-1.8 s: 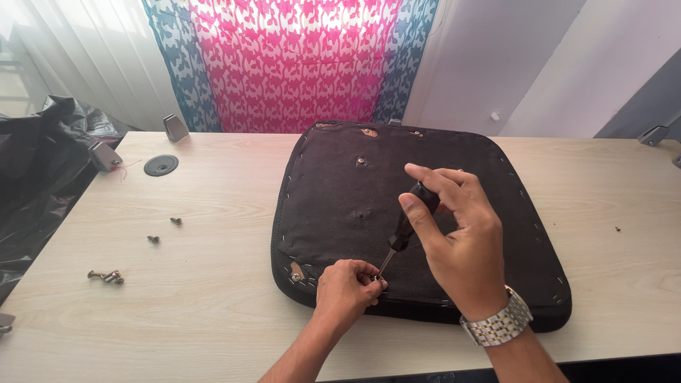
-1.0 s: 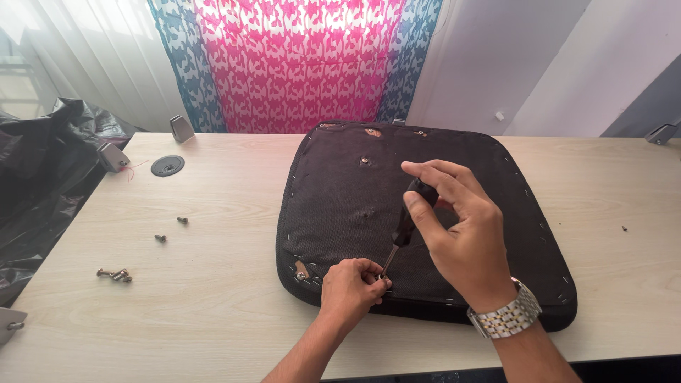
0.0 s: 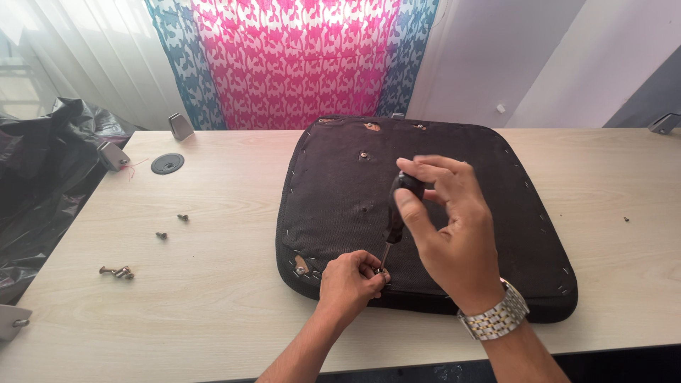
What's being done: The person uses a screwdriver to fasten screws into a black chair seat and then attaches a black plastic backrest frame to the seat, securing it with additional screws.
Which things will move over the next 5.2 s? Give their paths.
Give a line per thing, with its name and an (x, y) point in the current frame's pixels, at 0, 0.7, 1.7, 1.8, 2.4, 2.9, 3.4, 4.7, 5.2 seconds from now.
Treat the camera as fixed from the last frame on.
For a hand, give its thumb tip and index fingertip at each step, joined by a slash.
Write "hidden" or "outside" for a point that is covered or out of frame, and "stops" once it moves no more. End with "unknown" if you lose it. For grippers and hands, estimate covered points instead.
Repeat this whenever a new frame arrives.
left hand: (385, 276)/(377, 274) (362, 268)/(357, 241) (376, 275)/(359, 240) (374, 276)/(359, 241) (373, 284)/(359, 244) (371, 282)/(360, 243) (372, 282)/(360, 244) (376, 294)/(369, 254) (368, 311)/(369, 251)
right hand: (394, 196)/(401, 168) (413, 191)/(412, 170) (402, 201)/(408, 158) (413, 198)/(414, 152) (415, 195)/(415, 164) (402, 201)/(400, 172) (397, 201)/(406, 165) (389, 202)/(396, 161) (400, 197)/(405, 162)

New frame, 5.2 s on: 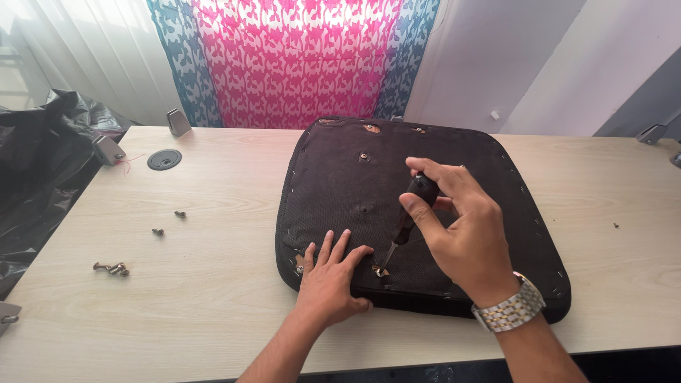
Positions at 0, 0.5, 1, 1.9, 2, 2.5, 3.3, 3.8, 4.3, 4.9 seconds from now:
left hand: (367, 311)/(369, 251) (357, 321)/(370, 249) (358, 321)/(370, 250) (366, 316)/(368, 252) (378, 299)/(372, 260) (383, 281)/(377, 269) stops
right hand: (406, 198)/(411, 164) (400, 201)/(403, 159) (402, 197)/(411, 168) (420, 188)/(422, 158) (414, 185)/(413, 162) (410, 182)/(413, 164) (418, 183)/(413, 164) (403, 179)/(402, 163) (403, 187)/(406, 167) (410, 189)/(404, 170)

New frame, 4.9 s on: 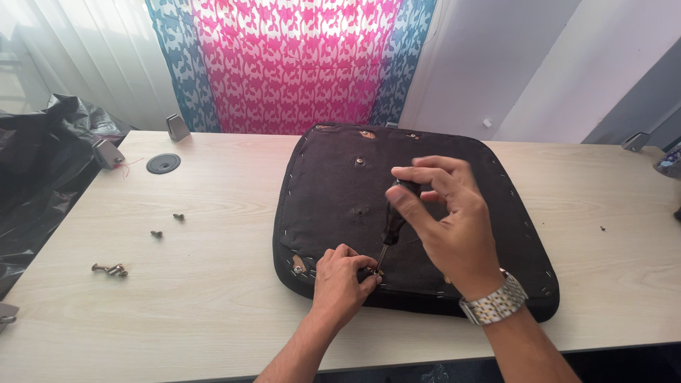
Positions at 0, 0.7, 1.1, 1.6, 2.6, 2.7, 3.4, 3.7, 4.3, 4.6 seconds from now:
black-handled screwdriver: (395, 222) (401, 217) (401, 215) (399, 216) (404, 216) (405, 215) (401, 213) (410, 214) (407, 212) (403, 217)
right hand: (402, 189)/(397, 171) (395, 194)/(407, 167) (410, 181)/(407, 167) (399, 184)/(399, 166) (409, 180)/(412, 161) (410, 182)/(413, 159) (410, 185)/(408, 156) (419, 182)/(418, 155) (411, 184)/(416, 160) (403, 186)/(407, 166)

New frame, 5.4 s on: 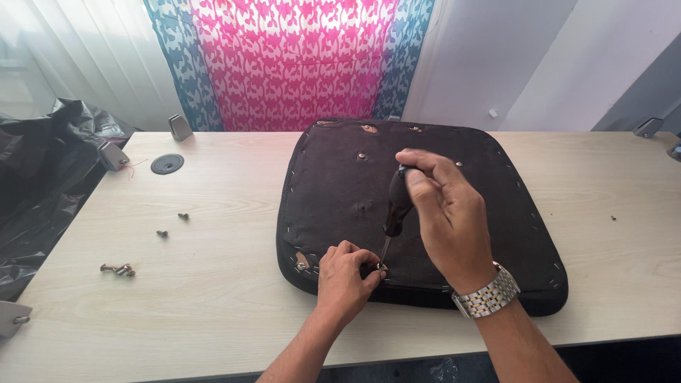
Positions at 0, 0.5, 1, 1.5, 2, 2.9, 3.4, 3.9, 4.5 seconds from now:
black-handled screwdriver: (397, 213) (398, 211) (402, 212) (400, 210) (408, 212) (408, 209) (404, 211) (412, 210) (408, 207)
right hand: (402, 182)/(402, 158) (386, 188)/(399, 155) (400, 183)/(408, 156) (395, 184)/(407, 154) (399, 183)/(418, 152) (410, 179)/(413, 147) (395, 187)/(409, 151) (420, 179)/(419, 155) (398, 183)/(405, 150)

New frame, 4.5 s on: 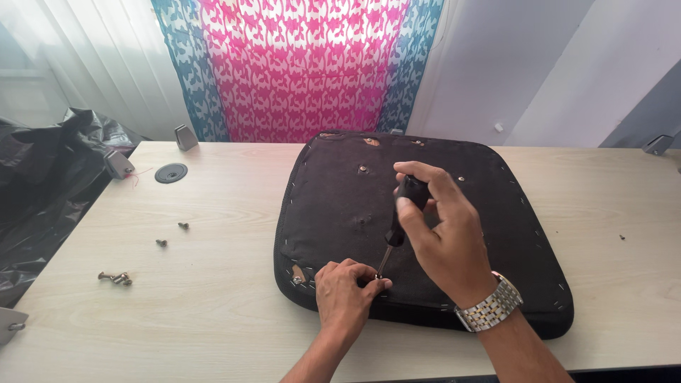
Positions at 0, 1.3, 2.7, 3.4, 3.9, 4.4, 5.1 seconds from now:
black-handled screwdriver: (400, 223) (323, 230) (300, 224) (288, 230) stops
metal screw: (379, 277) (241, 274) (239, 267) stops
left hand: (390, 283)/(375, 280) (267, 269)/(257, 256) (308, 279)/(304, 273) stops
right hand: (390, 198)/(397, 165) (324, 213)/(347, 173) (291, 195)/(296, 170) (270, 211)/(281, 189) (285, 195)/(288, 180) (276, 199)/(279, 182) (271, 201)/(282, 182)

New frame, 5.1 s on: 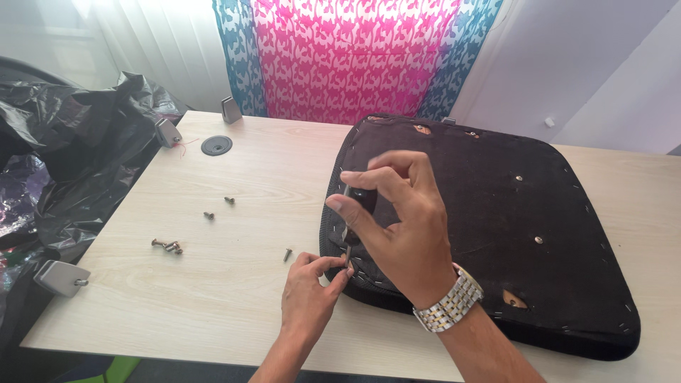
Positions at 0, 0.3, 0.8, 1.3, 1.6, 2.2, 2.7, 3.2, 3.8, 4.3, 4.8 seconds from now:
right hand: (337, 195)/(349, 177) (347, 192)/(349, 172) (369, 183)/(363, 159) (348, 192)/(362, 158) (358, 189)/(362, 162) (372, 186)/(369, 160) (345, 195)/(353, 170) (353, 188)/(352, 169) (344, 196)/(345, 175) (351, 195)/(352, 177) (349, 189)/(353, 167)

